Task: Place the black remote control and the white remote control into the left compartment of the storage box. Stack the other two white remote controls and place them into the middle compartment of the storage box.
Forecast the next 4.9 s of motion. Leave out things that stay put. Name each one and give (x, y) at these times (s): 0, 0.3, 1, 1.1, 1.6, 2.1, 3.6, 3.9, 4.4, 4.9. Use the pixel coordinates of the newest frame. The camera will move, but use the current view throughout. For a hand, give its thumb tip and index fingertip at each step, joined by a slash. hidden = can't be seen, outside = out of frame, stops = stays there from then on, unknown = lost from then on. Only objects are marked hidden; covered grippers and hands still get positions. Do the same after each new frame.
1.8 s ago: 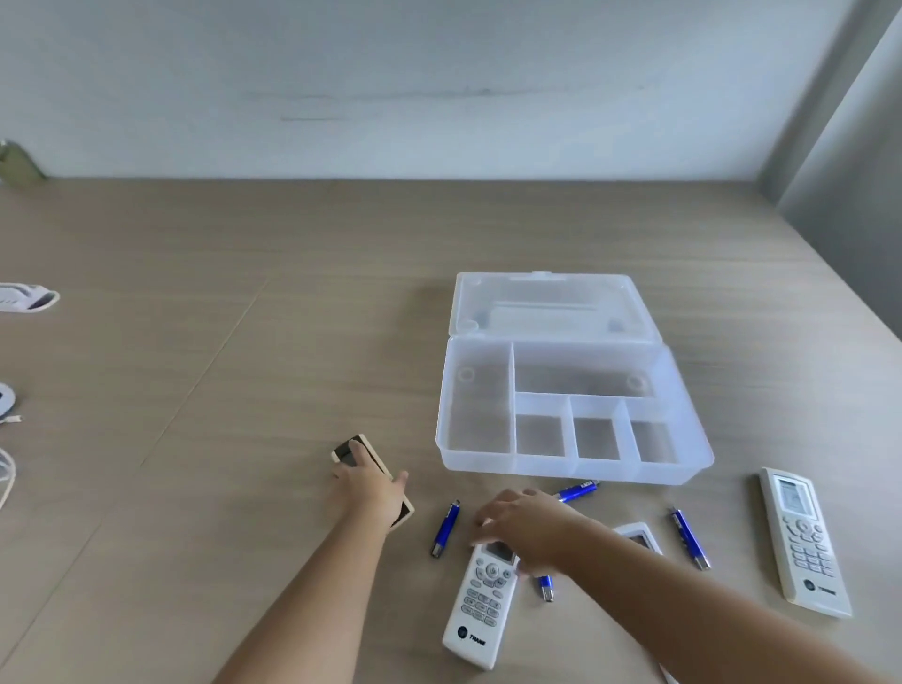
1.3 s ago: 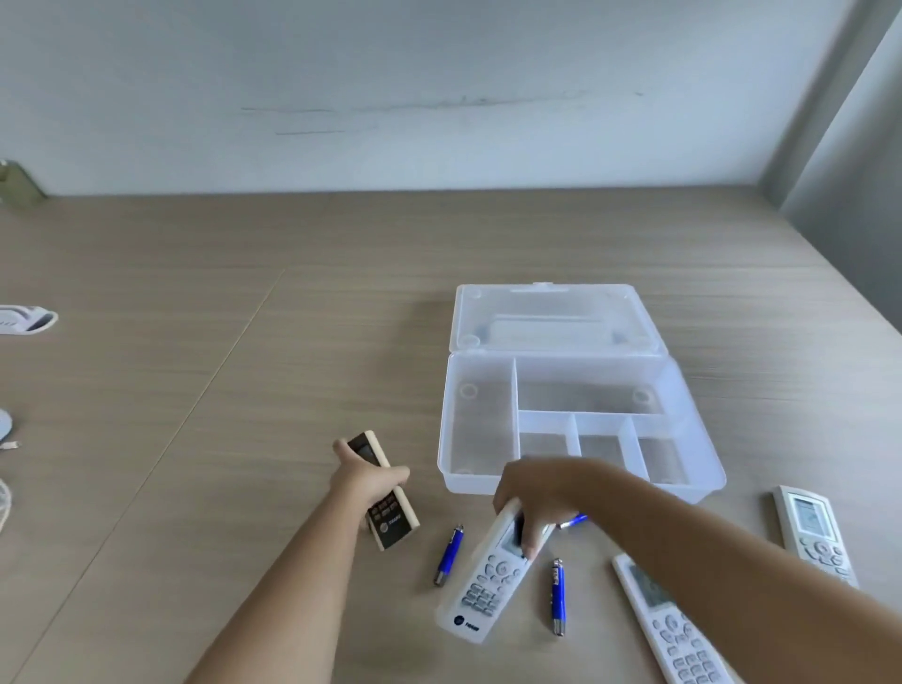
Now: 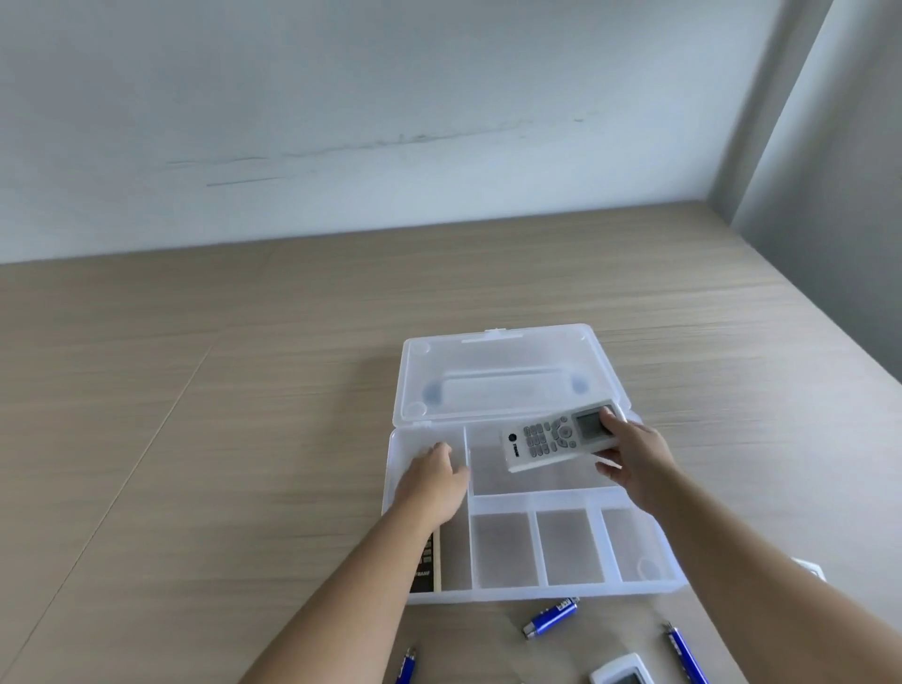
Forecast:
black remote control: (426, 536) (414, 519) (417, 517) (418, 520) stops
white remote control: (564, 436) (546, 450) (522, 456) (521, 456) (538, 476) stops
white remote control: (623, 673) (623, 673) (623, 673) (623, 673) outside outside (468, 434) (488, 426) (531, 440) (529, 441)
white remote control: (810, 571) (810, 571) (810, 571) (810, 571) (802, 646) (791, 637) (527, 446) (527, 449) (542, 469) (542, 469)
left hand: (459, 465)/(450, 462) (465, 482)/(462, 480) (464, 481)/(467, 483) (470, 474)/(468, 472) outside/(684, 663) outside/(635, 680) (505, 423)/(495, 387) (520, 432)/(502, 374) (542, 461)/(564, 407) (539, 461)/(538, 416)
right hand: (598, 415)/(594, 426) (580, 433)/(577, 437) (530, 479)/(566, 455) (536, 469)/(564, 457) (790, 554)/(797, 534) (773, 631)/(823, 613) (560, 439)/(567, 449) (584, 443)/(584, 453) (657, 431)/(651, 440) (655, 429)/(649, 437)

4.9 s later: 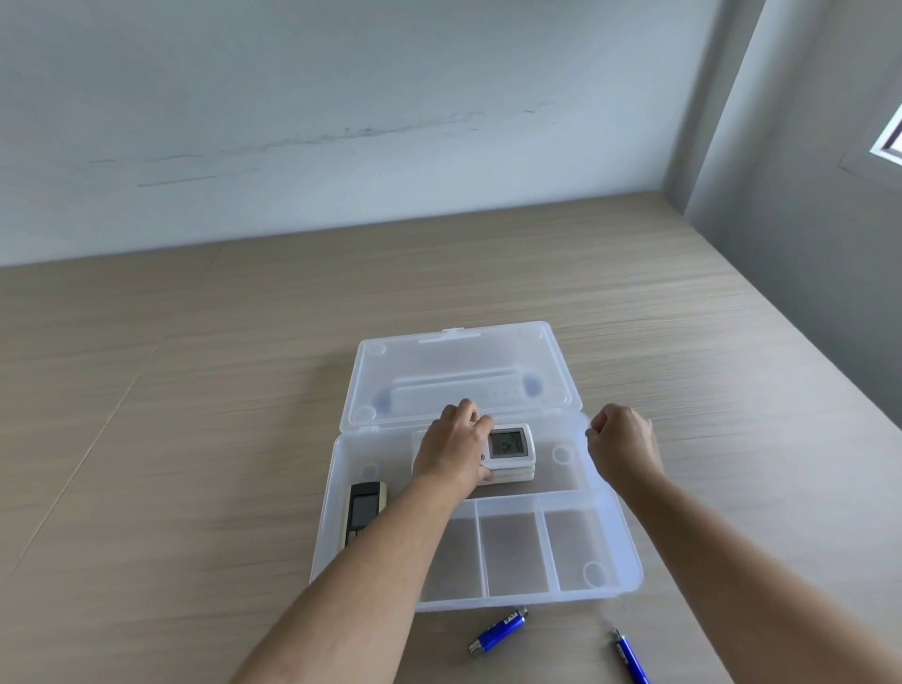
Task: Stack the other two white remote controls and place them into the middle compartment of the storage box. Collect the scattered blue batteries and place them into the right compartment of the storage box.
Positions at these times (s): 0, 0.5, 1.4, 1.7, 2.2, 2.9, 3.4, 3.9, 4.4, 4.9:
blue battery: outside outside (349, 661) (489, 505) (551, 519) (578, 542) (596, 557) (590, 553) stops
blue battery: outside outside (483, 629) (580, 499) (591, 524) (606, 554) stops
blue battery: (499, 632) (499, 632) (499, 632) (499, 632) (499, 632) hidden hidden hidden (528, 666) (522, 535)
blue battery: (630, 659) (630, 659) (630, 659) (630, 659) (630, 659) (630, 659) (630, 659) (630, 659) (631, 663) (589, 515)
left hand: (489, 470)/(487, 422) (434, 467)/(428, 471) (354, 650)/(331, 680) (494, 499)/(483, 500) (546, 495)/(537, 512) (570, 518)/(572, 514) (576, 512)/(567, 510) (540, 645)/(537, 649) (514, 672)/(504, 663) (532, 536)/(521, 530)
right hand: (603, 430)/(597, 439) (546, 431)/(551, 448) (479, 646)/(503, 674) (590, 500)/(571, 494) (590, 523)/(578, 525) (622, 548)/(621, 530) (623, 545)/(622, 535) (663, 606)/(680, 633) outside (593, 520)/(585, 502)

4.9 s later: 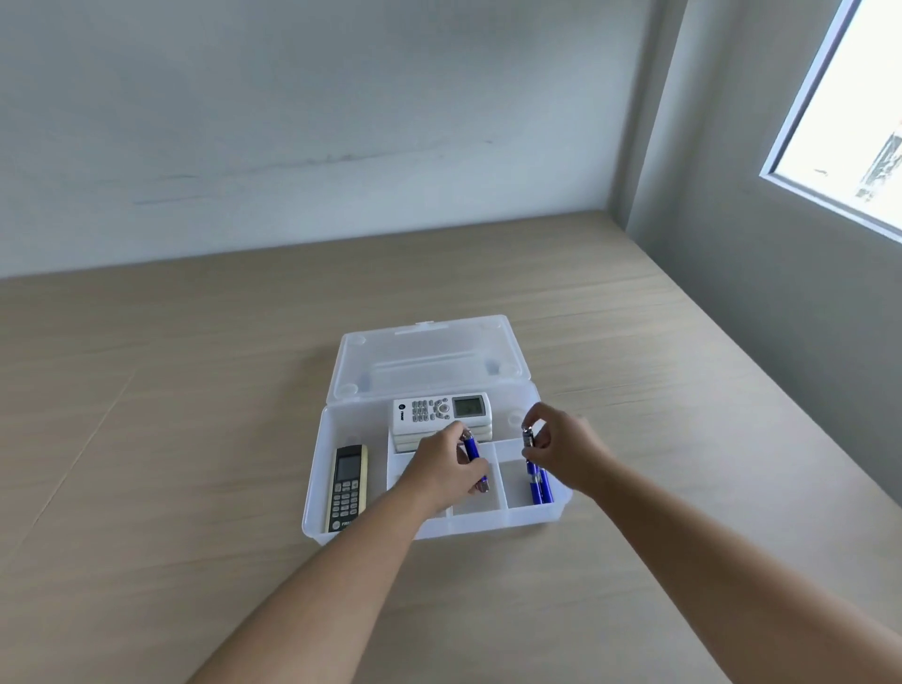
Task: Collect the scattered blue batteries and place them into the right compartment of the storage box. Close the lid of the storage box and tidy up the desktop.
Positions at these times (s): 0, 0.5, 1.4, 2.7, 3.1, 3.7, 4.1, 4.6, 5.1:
blue battery: (474, 458) (476, 459) hidden (513, 484) (513, 484) (513, 484) (513, 484) hidden hidden
blue battery: (531, 454) hidden hidden (522, 483) (522, 483) (522, 483) (522, 483) hidden hidden
translucent storage box lid: (427, 360) (427, 360) (427, 360) (427, 360) (427, 360) (419, 320) (424, 377) (434, 458) (436, 455)
left hand: (481, 459)/(472, 455) (472, 441)/(474, 440) (523, 477)/(523, 476) (459, 361)/(470, 362) (348, 366)/(320, 368) (338, 333)/(320, 339) (322, 392)/(319, 388) (369, 536)/(369, 477) (416, 610)/(386, 497)
right hand: (530, 450)/(524, 437) (538, 473)/(523, 480) (555, 455)/(555, 448) (553, 379)/(550, 387) (514, 350)/(530, 346) (512, 320)/(516, 321) (546, 376)/(535, 364) (528, 516)/(506, 476) (514, 593)/(491, 488)

